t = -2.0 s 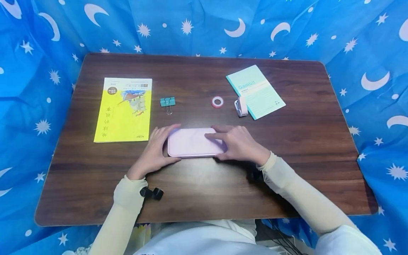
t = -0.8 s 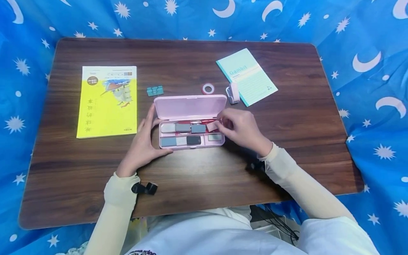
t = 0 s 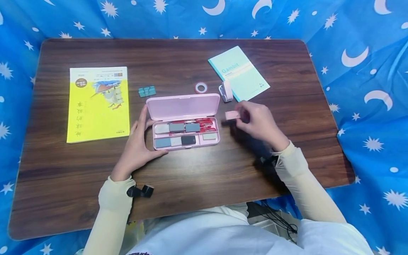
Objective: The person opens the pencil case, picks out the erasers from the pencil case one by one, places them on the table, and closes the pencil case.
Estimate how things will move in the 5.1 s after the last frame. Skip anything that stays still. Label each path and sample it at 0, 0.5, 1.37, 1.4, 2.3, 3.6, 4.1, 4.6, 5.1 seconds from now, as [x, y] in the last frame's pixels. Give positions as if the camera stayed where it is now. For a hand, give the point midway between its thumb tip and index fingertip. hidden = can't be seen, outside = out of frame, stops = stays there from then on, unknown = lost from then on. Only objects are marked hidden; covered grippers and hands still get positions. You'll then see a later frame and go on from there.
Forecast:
pink eraser: [232, 115] [247, 116] stops
blue-gray eraser: [193, 127] [193, 127] [193, 127] [193, 127] [222, 116] [225, 118] stops
gray eraser: [177, 127] [177, 127] [177, 127] [177, 127] [177, 127] [177, 127] [175, 127] [219, 120] [247, 127]
right hand: [239, 116] [254, 117] [215, 123] [211, 125] [228, 117] [197, 128] [180, 128] [223, 120] [251, 128]

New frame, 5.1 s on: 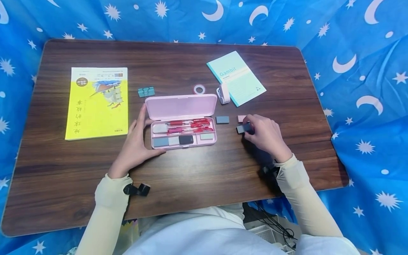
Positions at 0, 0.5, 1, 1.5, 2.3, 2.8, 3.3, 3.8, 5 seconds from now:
white rounded eraser: [160, 128] [160, 128] [160, 128] [160, 128] [187, 122] [225, 127] [225, 129] [224, 129] hidden
right hand: [248, 129] [248, 129] [226, 120] [170, 127] [193, 122] [229, 128] [229, 130] [229, 129] [212, 137]

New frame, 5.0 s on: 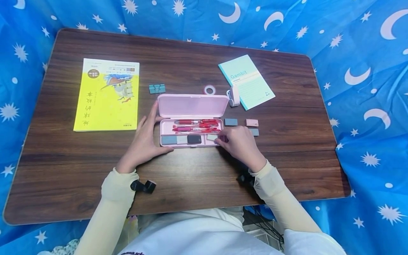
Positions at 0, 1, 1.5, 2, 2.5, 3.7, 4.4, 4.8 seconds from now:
pale green eraser: [213, 137] [215, 137] [249, 140] [254, 144] stops
right hand: [220, 139] [223, 138] [257, 141] [262, 143] [260, 141] [204, 139] stops

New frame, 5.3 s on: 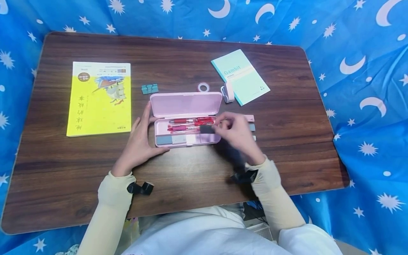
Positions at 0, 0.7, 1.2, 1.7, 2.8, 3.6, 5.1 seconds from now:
black eraser: [207, 129] [230, 139] stops
light gray eraser: [179, 139] [179, 139] [179, 139] [179, 139] [186, 136] [249, 147] [251, 146]
right hand: [217, 128] [240, 135] [223, 133] [190, 139] [195, 136] [258, 146] [186, 140]

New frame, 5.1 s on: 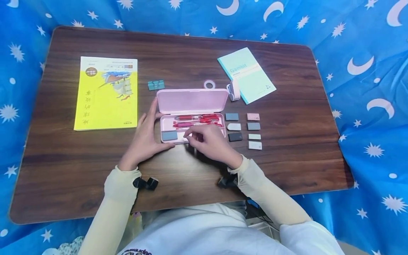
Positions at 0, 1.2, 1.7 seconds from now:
blue-gray eraser: [169, 135] [170, 136] [230, 143]
right hand: [191, 138] [178, 135] [235, 142]

